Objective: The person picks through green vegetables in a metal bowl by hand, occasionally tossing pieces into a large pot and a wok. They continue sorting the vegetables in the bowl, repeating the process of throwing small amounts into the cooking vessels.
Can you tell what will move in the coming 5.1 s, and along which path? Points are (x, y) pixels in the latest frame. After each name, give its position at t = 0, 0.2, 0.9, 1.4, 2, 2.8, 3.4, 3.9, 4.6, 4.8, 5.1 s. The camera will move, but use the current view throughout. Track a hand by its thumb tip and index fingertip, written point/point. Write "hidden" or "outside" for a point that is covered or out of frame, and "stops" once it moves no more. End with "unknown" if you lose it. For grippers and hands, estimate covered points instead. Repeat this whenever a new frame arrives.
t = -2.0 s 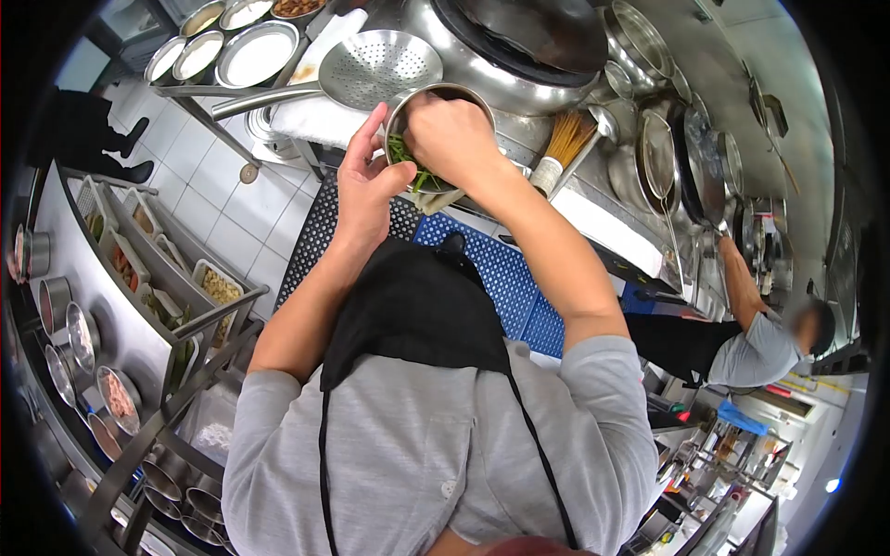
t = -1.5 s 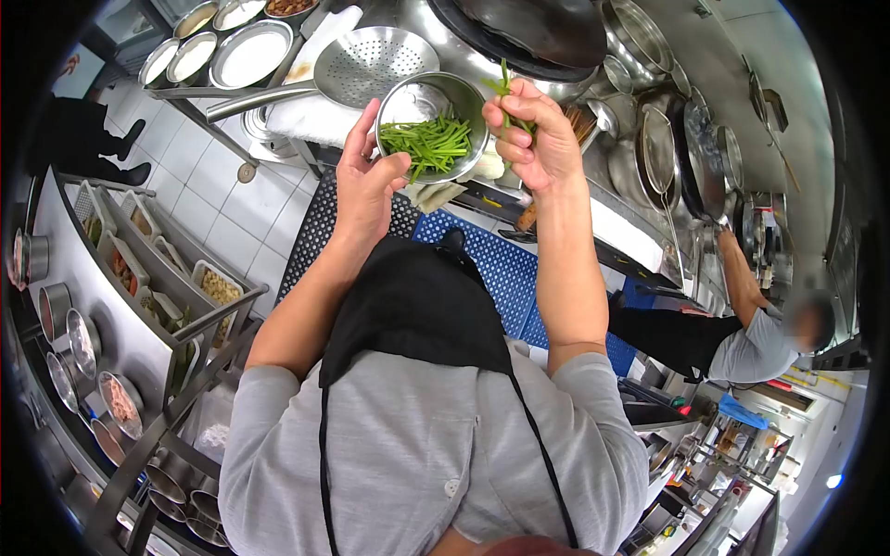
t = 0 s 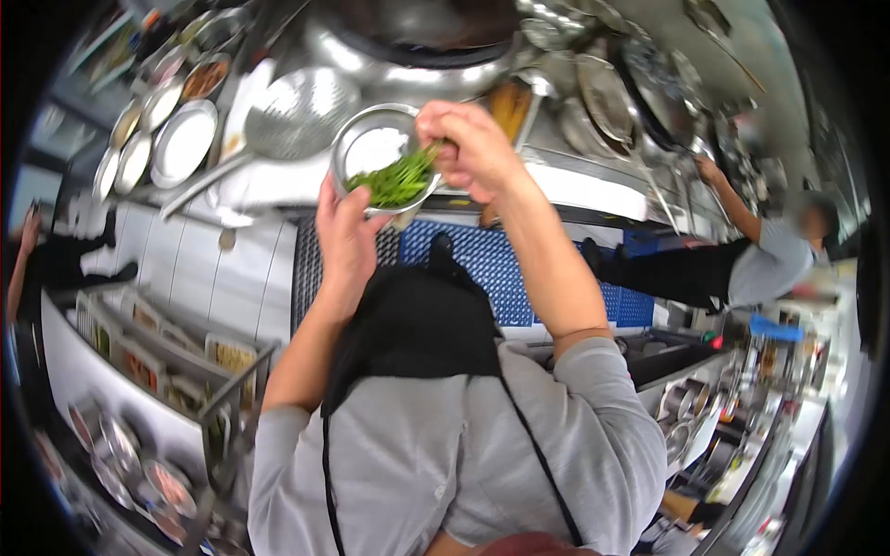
small metal bowl of green vegetables: (385, 158) (421, 141) (464, 46) (483, 29) (542, 29) (536, 45) (447, 128) (436, 166) (460, 185) (464, 185) (468, 182)
small bunch of green vegetable stems: (437, 147) (531, 111) (591, 32) (606, 14) (606, 14) hidden hidden hidden hidden hidden hidden
left hand: (365, 188)/(350, 158) (389, 158)/(394, 144) (470, 53)/(454, 52) (503, 32)/(484, 36) (554, 26)/(529, 30) (537, 71)/(479, 27) (441, 154)/(394, 119) (411, 183)/(393, 164) (435, 200)/(412, 176) (438, 200)/(420, 177) (441, 199)/(418, 164)
right hand: (421, 120)/(421, 136) (537, 86)/(537, 94) (673, 4)/(664, 8) outside outside (601, 25)/(592, 17) (438, 134)/(427, 116) (456, 124)/(447, 118) (484, 183)/(457, 164) (513, 154)/(502, 145) (513, 159)/(505, 150)

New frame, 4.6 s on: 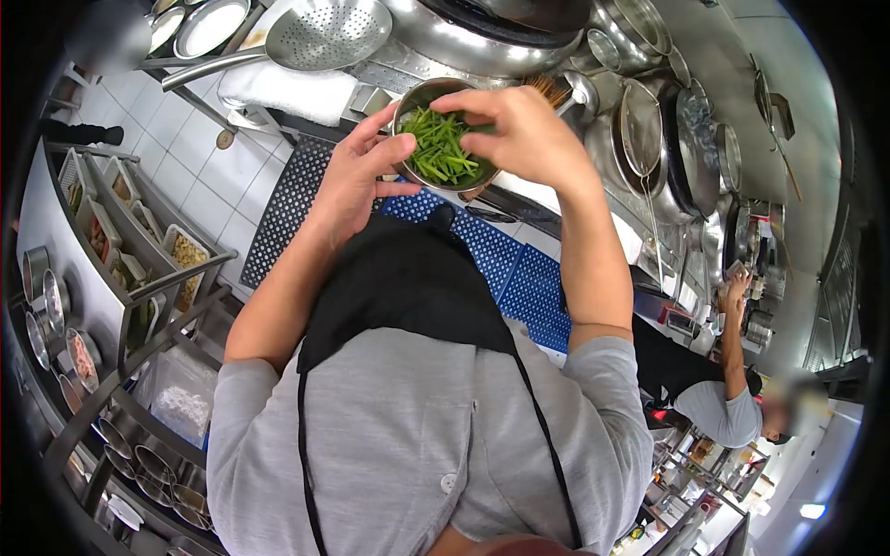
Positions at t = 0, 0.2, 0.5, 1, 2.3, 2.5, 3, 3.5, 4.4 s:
small metal bowl of green vegetables: (445, 135) (449, 136) (455, 135) (435, 135) (432, 139) (433, 137) (426, 117) (439, 87) outside
left hand: (408, 136)/(401, 113) (411, 136)/(409, 115) (415, 138)/(412, 102) (403, 138)/(403, 106) (401, 133)/(400, 106) (401, 131)/(399, 105) (389, 120)/(382, 90) (404, 97)/(392, 58) outside
right hand: (470, 139)/(447, 108) (511, 117)/(503, 105) (509, 122)/(505, 111) (443, 144)/(434, 127) (431, 122)/(434, 119) (436, 120)/(439, 119) (470, 81)/(471, 72) (477, 65)/(457, 60) outside

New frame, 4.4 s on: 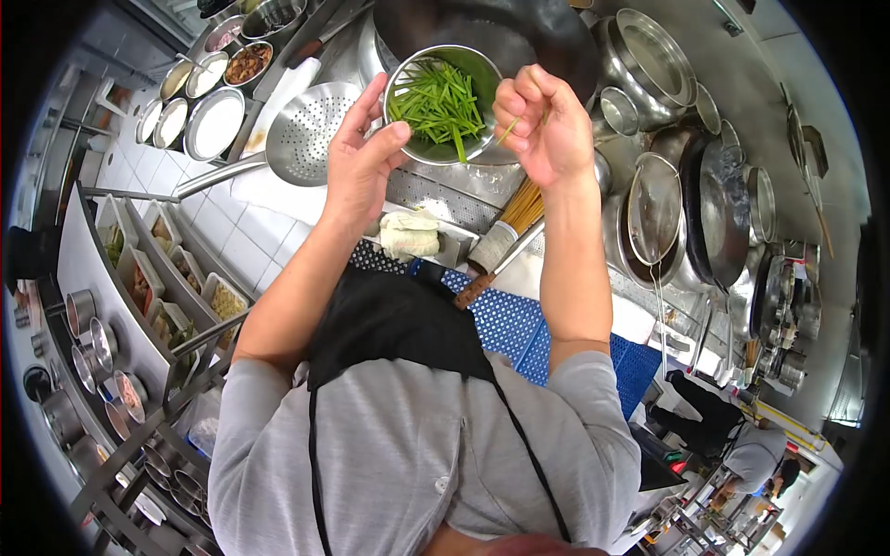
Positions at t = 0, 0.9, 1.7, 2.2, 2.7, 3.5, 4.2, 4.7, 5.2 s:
small metal bowl of green vegetables: (444, 104) (286, 90) (266, 101) (262, 85) (247, 85) (240, 97) (249, 99) (250, 112) (257, 108)
left hand: (406, 127)/(387, 82) (259, 111)/(273, 78) (225, 104)/(266, 72) (234, 115)/(253, 67) (225, 123)/(238, 69) (212, 134)/(229, 80) (219, 131)/(238, 87) (227, 145)/(242, 88) (226, 138)/(250, 88)
right hand: (535, 68)/(531, 91) (304, 78)/(316, 75) (255, 59)/(272, 56) (257, 73)/(264, 62) (232, 87)/(246, 87) (246, 110)/(256, 99) (249, 121)/(256, 119) (262, 112)/(266, 103) (254, 132)/(262, 133)

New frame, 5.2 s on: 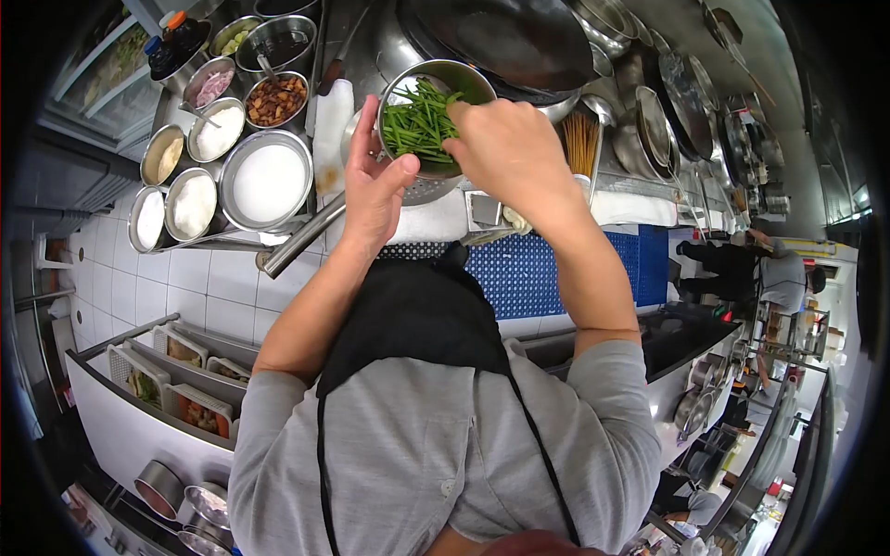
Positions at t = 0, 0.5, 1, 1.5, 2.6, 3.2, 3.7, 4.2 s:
small metal bowl of green vegetables: (432, 120) (430, 124) (454, 134) (441, 141) (439, 139) (447, 141) stops
left hand: (416, 157)/(377, 103) (406, 154)/(379, 114) (440, 179)/(392, 106) (422, 179)/(378, 117) (438, 179)/(386, 118) (429, 179)/(386, 119) (444, 188)/(393, 120) (433, 182)/(387, 118)
right hand: (460, 143)/(470, 143) (464, 145)/(466, 142) (466, 141)/(466, 134) (495, 108)/(486, 118) (456, 135)/(458, 137) (529, 131)/(525, 124) (451, 148)/(450, 140) (515, 115)/(497, 109)

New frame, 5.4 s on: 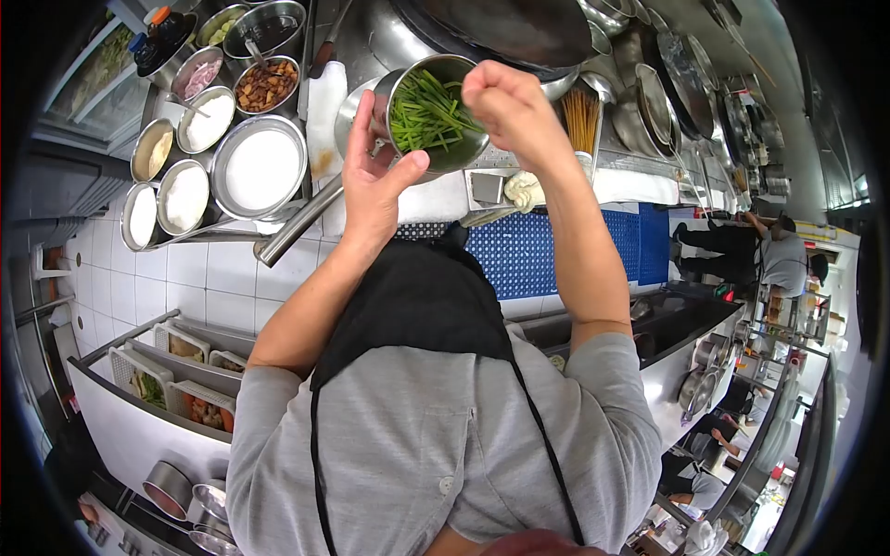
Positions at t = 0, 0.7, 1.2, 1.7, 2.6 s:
few green vegetable pieces: hidden hidden (538, 134) (523, 159) hidden
right hand: (467, 93)/(462, 100) (450, 122)/(449, 117) (535, 98)/(527, 111) (540, 118)/(527, 129) (451, 104)/(453, 87)

